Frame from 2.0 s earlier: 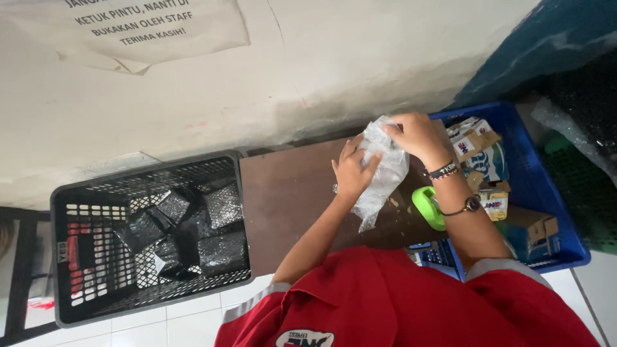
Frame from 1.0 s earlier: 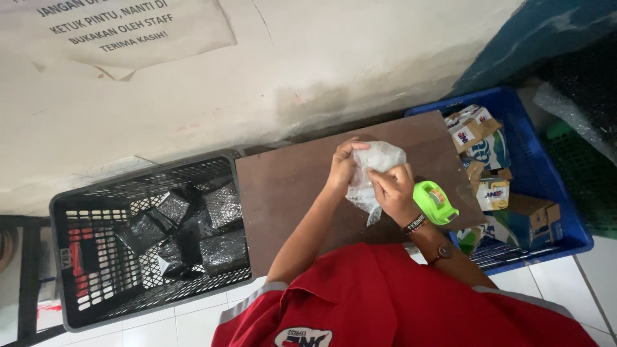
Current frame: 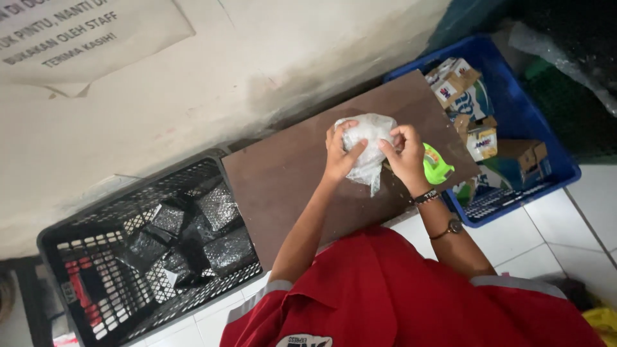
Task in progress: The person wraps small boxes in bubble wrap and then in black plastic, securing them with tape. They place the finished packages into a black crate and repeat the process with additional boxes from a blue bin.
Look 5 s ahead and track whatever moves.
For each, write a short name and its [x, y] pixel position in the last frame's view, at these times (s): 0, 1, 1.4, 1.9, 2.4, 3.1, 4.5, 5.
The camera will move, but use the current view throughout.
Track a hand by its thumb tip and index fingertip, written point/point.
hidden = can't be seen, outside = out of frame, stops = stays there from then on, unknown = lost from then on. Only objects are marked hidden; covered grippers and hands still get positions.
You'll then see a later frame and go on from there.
small cardboard box in bubble wrap: [366, 145] [381, 142] [382, 142] [383, 142] [382, 141] [384, 141] [381, 143] [381, 145]
left hand: [365, 144]/[355, 126] [384, 154]/[361, 129] [386, 160]/[361, 129] [376, 144]/[362, 130] [376, 144]/[362, 130] [376, 144]/[363, 130] [371, 143]/[360, 131] [371, 145]/[360, 133]
right hand: [380, 144]/[393, 137] [438, 165]/[440, 162] [443, 160]/[443, 161] [435, 169]/[443, 165] [432, 166]/[438, 162] [429, 159]/[434, 155] [435, 164]/[450, 145] [442, 167]/[456, 151]

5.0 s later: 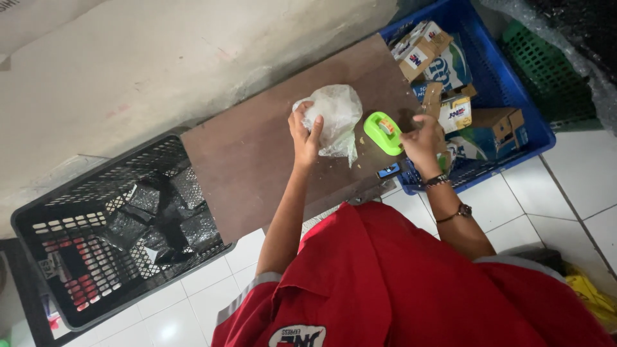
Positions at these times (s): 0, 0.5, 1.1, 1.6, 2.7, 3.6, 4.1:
small cardboard box in bubble wrap: [333, 117] [332, 115] [334, 115] [331, 118] [334, 118] [291, 116] [299, 141]
left hand: [320, 117]/[311, 103] [324, 118]/[310, 103] [325, 121]/[310, 104] [326, 129]/[308, 109] [331, 130]/[311, 108] [272, 149]/[253, 129] [300, 173]/[265, 120]
right hand: [403, 134]/[417, 116] [408, 141]/[423, 126] [405, 150]/[420, 139] [382, 173]/[395, 166] [342, 135]/[366, 126] [313, 136]/[313, 128] [327, 153]/[320, 118]

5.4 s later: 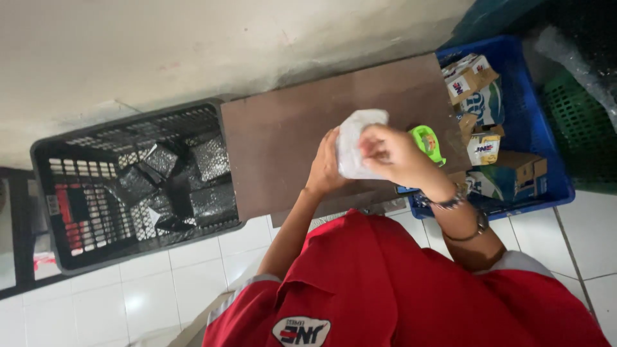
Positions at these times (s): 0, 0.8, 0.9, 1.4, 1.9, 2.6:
left hand: [361, 171]/[337, 128] [360, 174]/[336, 128] [360, 175]/[339, 130] [354, 174]/[333, 126] [362, 172]/[342, 141] [349, 144]/[326, 112]
right hand: [367, 162]/[368, 148] [387, 153]/[390, 140] [362, 165]/[367, 151] [415, 162]/[414, 119] [379, 166]/[381, 142] [368, 144]/[390, 112]

